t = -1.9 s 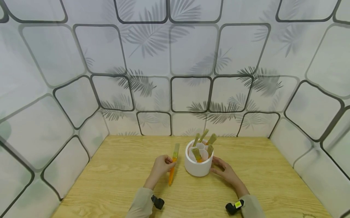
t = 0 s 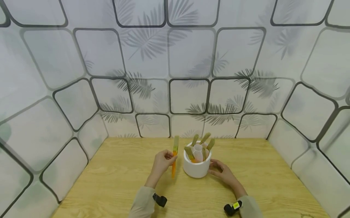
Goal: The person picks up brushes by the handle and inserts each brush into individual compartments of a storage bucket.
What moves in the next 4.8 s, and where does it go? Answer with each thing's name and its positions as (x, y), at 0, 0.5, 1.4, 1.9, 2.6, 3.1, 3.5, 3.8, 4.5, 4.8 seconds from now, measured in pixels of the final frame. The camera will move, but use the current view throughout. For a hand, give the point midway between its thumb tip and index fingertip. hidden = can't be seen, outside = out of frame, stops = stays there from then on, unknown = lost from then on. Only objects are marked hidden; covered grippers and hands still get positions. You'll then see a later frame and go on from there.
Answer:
orange-handled paintbrush: (175, 156) (177, 152) (178, 147) (179, 144) (180, 141) (181, 140) (181, 140) (182, 140) (185, 140) (186, 141)
left hand: (175, 156) (178, 153) (179, 148) (179, 146) (181, 143) (181, 142) (182, 141) (183, 141) (185, 142) (186, 143)

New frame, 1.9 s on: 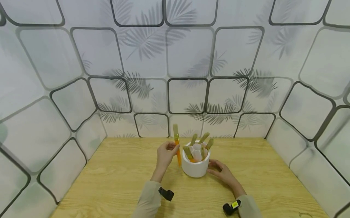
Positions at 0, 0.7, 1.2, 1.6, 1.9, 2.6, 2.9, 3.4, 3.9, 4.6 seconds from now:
orange-handled paintbrush: (178, 144) (179, 141) (180, 140) (180, 140) (181, 140) (184, 140) (185, 141) (185, 142) (185, 143) (191, 148)
left hand: (177, 146) (179, 143) (180, 142) (181, 140) (182, 141) (184, 142) (185, 143) (185, 145) (185, 146) (182, 147)

